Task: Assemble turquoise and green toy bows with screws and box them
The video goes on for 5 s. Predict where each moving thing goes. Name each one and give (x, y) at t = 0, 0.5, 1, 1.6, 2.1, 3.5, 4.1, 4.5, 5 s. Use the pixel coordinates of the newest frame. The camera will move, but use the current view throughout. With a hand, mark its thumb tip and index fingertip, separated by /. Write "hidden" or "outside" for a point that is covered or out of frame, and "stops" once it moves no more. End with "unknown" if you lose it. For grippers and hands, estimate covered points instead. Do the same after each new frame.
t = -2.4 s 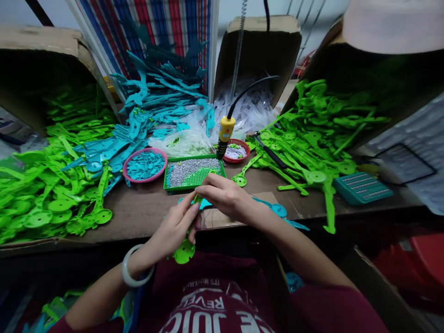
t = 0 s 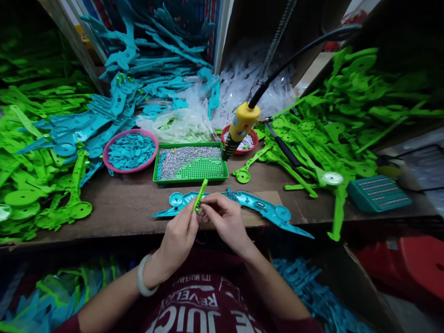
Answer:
green plastic bow arm, inner half: (197, 203) (201, 208) (202, 211) (201, 213) (169, 224) (150, 199) (154, 211) stops
turquoise toy bow body: (237, 199) (237, 199) (237, 199) (237, 199) (237, 199) (242, 206) (249, 210) (247, 209) (252, 216)
left hand: (194, 214)/(201, 198) (197, 218)/(205, 203) (198, 220)/(208, 208) (197, 226)/(206, 208) (174, 194)/(183, 204) (143, 187)/(140, 189) (146, 198)/(144, 199) (150, 197)/(146, 196) (161, 228)/(166, 217)
right hand: (202, 205)/(199, 206) (206, 207)/(205, 209) (207, 216)/(203, 213) (204, 217)/(202, 217) (193, 212)/(190, 204) (198, 207)/(193, 208) (204, 213)/(197, 216) (185, 219)/(180, 207) (174, 226)/(174, 225)

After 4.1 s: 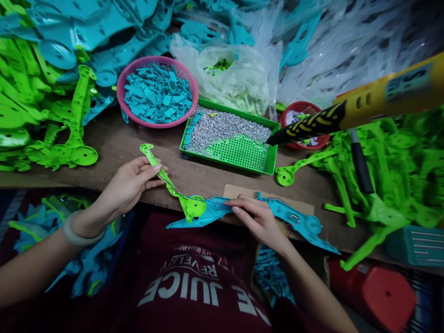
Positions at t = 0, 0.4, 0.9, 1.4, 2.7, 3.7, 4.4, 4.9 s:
green plastic bow arm, inner half: (171, 185) (175, 183) (174, 186) (174, 184) (184, 186) (186, 179) (167, 176) (167, 174)
turquoise toy bow body: (262, 204) (263, 205) (266, 212) (266, 212) (266, 212) (267, 203) (246, 195) (238, 203)
left hand: (165, 167)/(160, 165) (169, 166)/(162, 161) (175, 205)/(185, 197) (177, 199)/(184, 198) (205, 218)/(202, 204) (217, 218)/(213, 203) (191, 214)/(195, 207) (195, 211)/(203, 202)
right hand: (232, 208)/(222, 206) (211, 210)/(206, 193) (194, 212)/(191, 207) (196, 212)/(196, 213) (208, 205)/(208, 211) (231, 203)/(221, 205) (206, 202)/(202, 203) (228, 202)/(219, 201)

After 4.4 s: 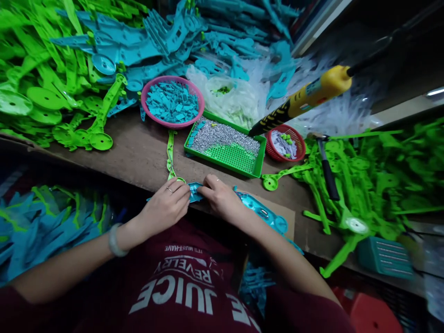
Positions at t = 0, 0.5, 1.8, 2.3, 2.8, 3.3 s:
turquoise toy bow body: (237, 197) (230, 203) (235, 204) (233, 198) stops
translucent plastic blade: hidden hidden hidden (196, 209) (149, 159) (162, 159)
left hand: (188, 201)/(192, 196) (191, 200)/(199, 194) (210, 201)/(219, 193) (192, 233)/(202, 228) (159, 170)/(158, 172) (167, 171)/(162, 173)
right hand: (202, 193)/(198, 196) (221, 194)/(213, 195) unknown

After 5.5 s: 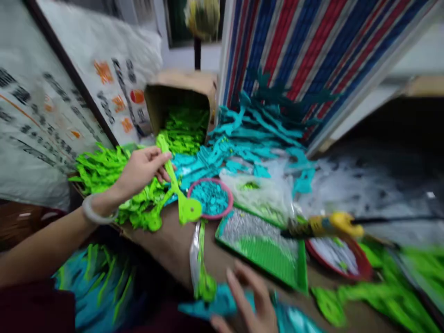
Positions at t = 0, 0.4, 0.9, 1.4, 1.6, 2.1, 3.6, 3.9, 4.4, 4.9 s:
turquoise toy bow body: (276, 313) (276, 313) (283, 331) (285, 327) (292, 331) (302, 332) (297, 323) stops
translucent plastic blade: (195, 256) (195, 256) (195, 256) (195, 256) (195, 256) (195, 256) (204, 263) (203, 262) (202, 274) (198, 268)
green plastic bow arm, cover half: (176, 185) (205, 259) (207, 263) (208, 264) (209, 264) (211, 266) (212, 266) (211, 264) (213, 270) (204, 270)
left hand: (172, 153)/(165, 163) (202, 230)/(201, 233) (199, 315)/(203, 279) (203, 317)/(205, 286) (205, 318)/(207, 287) (208, 321)/(212, 289) (211, 243)/(212, 229) (217, 240)/(218, 230) (218, 251)/(217, 241) (202, 324)/(211, 297)
right hand: (210, 307)/(216, 265) (210, 322)/(206, 280) (209, 303)/(208, 278) (212, 307)/(209, 280) (215, 308)/(212, 281) (219, 312)/(216, 287) (212, 312)/(216, 281) (215, 300)/(216, 288) (212, 317)/(217, 289) (211, 314)/(207, 289)

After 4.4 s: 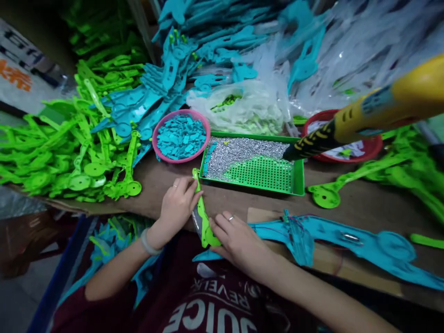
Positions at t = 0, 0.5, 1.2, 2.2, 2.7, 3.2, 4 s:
green plastic bow arm, cover half: (203, 213) (194, 216) (205, 234) (195, 204) stops
yellow electric screwdriver: (368, 113) (368, 113) (368, 113) (310, 121) (287, 131) (283, 136) (278, 143)
left hand: (201, 196)/(199, 187) (202, 256)/(204, 236) (199, 258)/(205, 235) (232, 181)/(237, 166) (197, 235)/(212, 229) (204, 231)/(213, 224) (204, 233)/(218, 228)
right hand: (210, 248)/(209, 227) (203, 253)/(197, 233) (133, 221)/(168, 221) (271, 125)/(284, 104) (257, 133)/(265, 128) unknown

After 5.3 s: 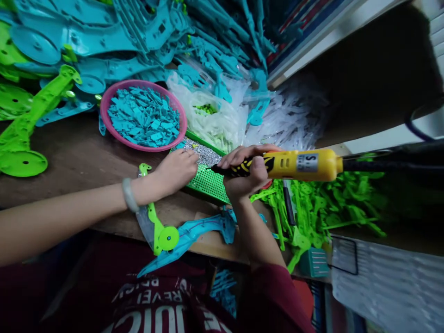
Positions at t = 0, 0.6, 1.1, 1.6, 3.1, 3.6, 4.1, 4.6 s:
yellow electric screwdriver: (281, 165) (250, 156) (188, 230) (266, 197) (156, 143) (290, 195) (308, 221) (220, 177)
left hand: (198, 167)/(197, 169) (141, 260)/(162, 249) (155, 254)/(167, 242) (152, 248)/(167, 236) (157, 255)/(174, 241) (170, 197)/(174, 194) (177, 204)/(174, 205) (151, 252)/(159, 234)
right hand: (255, 156)/(257, 151) (228, 151)/(234, 149) (157, 236)/(165, 208) (225, 177)/(221, 168) (120, 147)/(141, 138) (225, 185)/(224, 168) (240, 217)/(243, 190) (167, 176)/(185, 162)

